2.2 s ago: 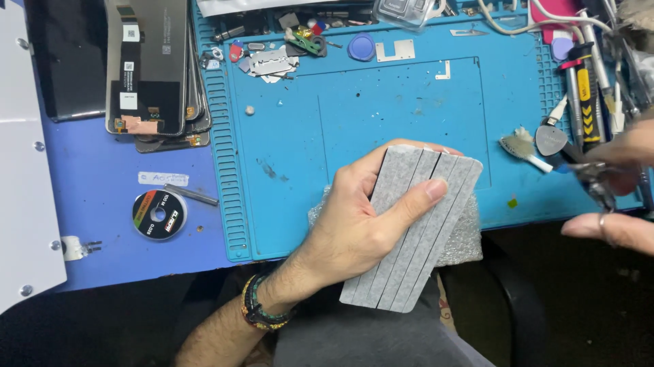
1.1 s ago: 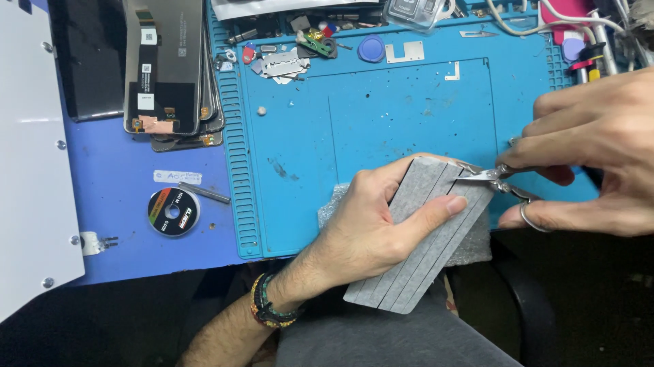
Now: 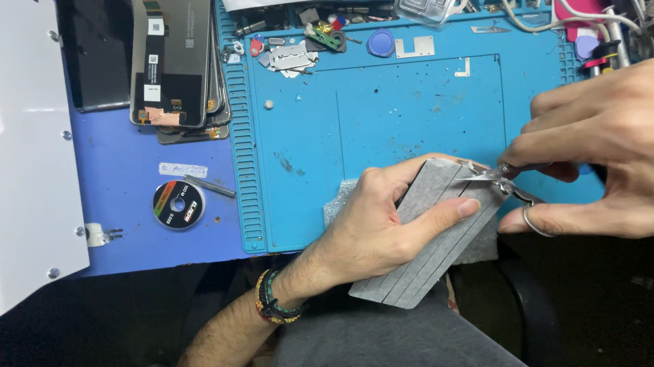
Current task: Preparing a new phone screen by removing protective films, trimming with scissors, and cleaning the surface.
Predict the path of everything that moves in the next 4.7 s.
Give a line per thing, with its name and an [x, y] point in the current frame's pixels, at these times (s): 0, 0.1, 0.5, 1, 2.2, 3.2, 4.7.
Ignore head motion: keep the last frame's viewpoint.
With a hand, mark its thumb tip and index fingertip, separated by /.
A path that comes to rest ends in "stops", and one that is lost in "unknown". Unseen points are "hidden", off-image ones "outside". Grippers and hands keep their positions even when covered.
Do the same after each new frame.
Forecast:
left hand: [471, 203]/[481, 179] [472, 200]/[480, 179] [470, 201]/[477, 185] [475, 205]/[486, 188] [476, 214]/[478, 204] [481, 222]/[486, 208] [485, 231]/[496, 207]
right hand: [504, 228]/[506, 182] [503, 225]/[503, 184] [505, 221]/[516, 180] [501, 231]/[528, 185] [507, 221]/[517, 185] [498, 232]/[519, 180] [512, 222]/[517, 188]

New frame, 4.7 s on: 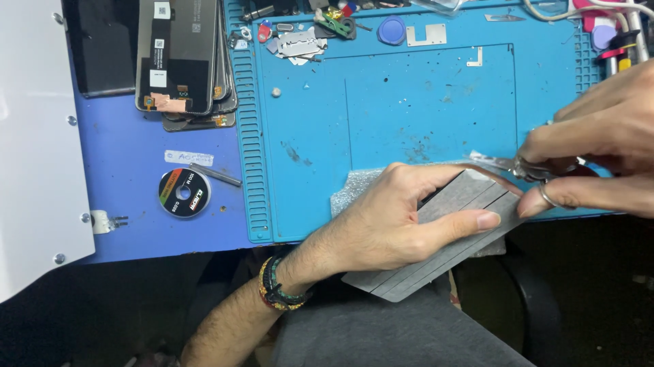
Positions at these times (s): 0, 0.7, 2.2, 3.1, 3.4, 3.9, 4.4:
phone screen with striped grey film: [434, 234] [434, 188] [449, 257] [444, 255] [442, 253] [437, 254] [436, 256]
small metal scissors: [519, 170] [578, 192] [562, 162] [498, 191] [492, 192] [499, 195] [499, 193]
left hand: [494, 221]/[505, 197] [430, 116]/[439, 90] [477, 257]/[444, 182] [479, 224]/[485, 195] [480, 220]/[490, 183] [475, 222]/[485, 187] [472, 225]/[481, 189]
right hand: [520, 215]/[526, 180] [516, 215]/[533, 206] [505, 195]/[532, 175] [497, 237]/[542, 203] [494, 238]/[538, 200] [497, 235]/[522, 202] [502, 231]/[525, 200]

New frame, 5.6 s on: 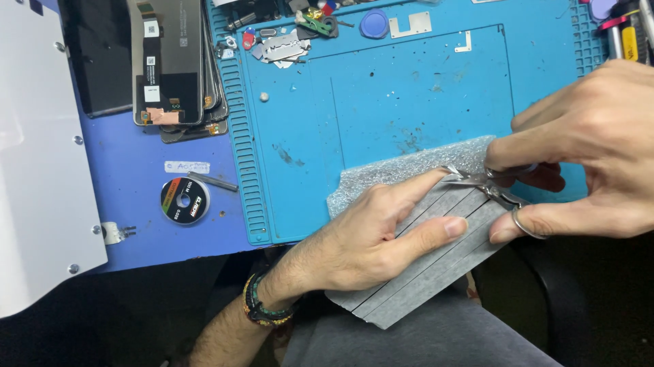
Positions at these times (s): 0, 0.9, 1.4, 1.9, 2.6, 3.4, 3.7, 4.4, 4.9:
phone screen with striped grey film: [419, 253] [429, 239] [462, 238] [468, 246] [454, 247] [459, 248] [459, 247] [451, 242] [440, 254]
small metal scissors: [486, 183] [598, 107] [564, 134] [552, 191] [527, 193] [543, 203] [538, 201] [539, 183] [616, 73]
left hand: [463, 225]/[439, 228] [440, 187]/[453, 146] [469, 197]/[464, 136] [495, 223]/[478, 182] [491, 218]/[488, 184] [498, 226]/[498, 199] [500, 224]/[497, 195] [492, 211]/[481, 189] [469, 187]/[452, 113]
right hand: [495, 232]/[521, 191] [540, 162]/[549, 133] [525, 175]/[519, 153] [546, 233]/[536, 182] [536, 248]/[533, 194] [552, 257]/[542, 208] [546, 252]/[538, 204] [540, 225]/[534, 189] [562, 113]/[550, 104]

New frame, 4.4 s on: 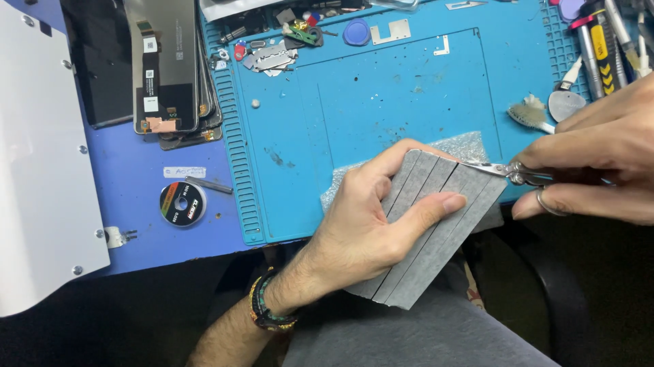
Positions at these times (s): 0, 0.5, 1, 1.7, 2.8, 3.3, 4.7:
phone screen with striped grey film: [425, 229] [414, 238] [422, 192] [535, 119] [419, 192] [423, 178] [421, 175]
small metal scissors: [514, 173] [572, 66] [511, 193] [650, 110] [489, 130] [485, 142] hidden
bubble wrap sleeve: [429, 151] [429, 151] [429, 151] [420, 203] [408, 173] stops
left hand: [460, 198]/[452, 178] [435, 174]/[418, 107] [395, 144]/[365, 124] [407, 263]/[395, 214] [351, 281]/[233, 141] [337, 187]/[330, 159] [258, 286]/[236, 307]
right hand: [517, 214]/[510, 179] [527, 105]/[518, 97] [485, 216]/[474, 188] [596, 139]/[592, 104] [466, 164]/[458, 139] [478, 147]/[468, 116] unknown

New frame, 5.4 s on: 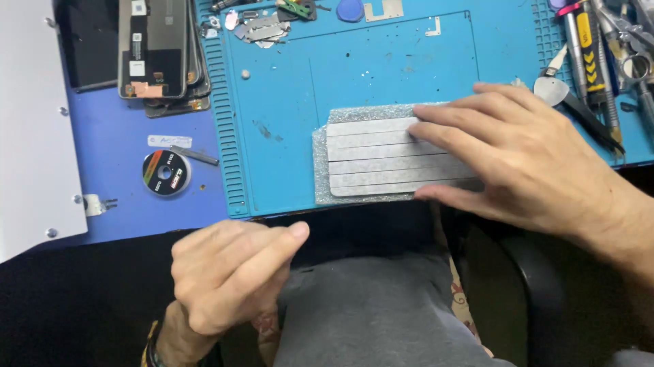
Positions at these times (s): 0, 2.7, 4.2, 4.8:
dirty beige cloth: hidden [477, 366] outside outside
left hand: [291, 247]/[301, 234] outside outside/[52, 347] outside
right hand: [420, 197]/[418, 127] [526, 313]/[490, 265] outside/[125, 283] outside

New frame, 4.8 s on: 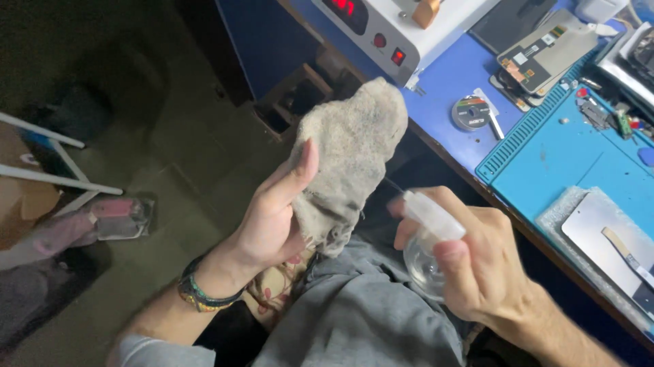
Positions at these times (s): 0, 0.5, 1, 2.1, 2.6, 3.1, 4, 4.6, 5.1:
dirty beige cloth: [345, 163] [367, 170] [383, 158] [325, 246] [378, 231] outside [621, 361] outside outside
clear spray bottle: [431, 250] [425, 221] [474, 206] hidden hidden outside hidden hidden hidden
left hand: [311, 147]/[349, 128] [329, 152]/[362, 148] [345, 138]/[380, 138] [252, 222]/[271, 220] unknown
right hand: [450, 245]/[400, 230] [431, 236]/[417, 239] [493, 217]/[427, 206] outside unknown

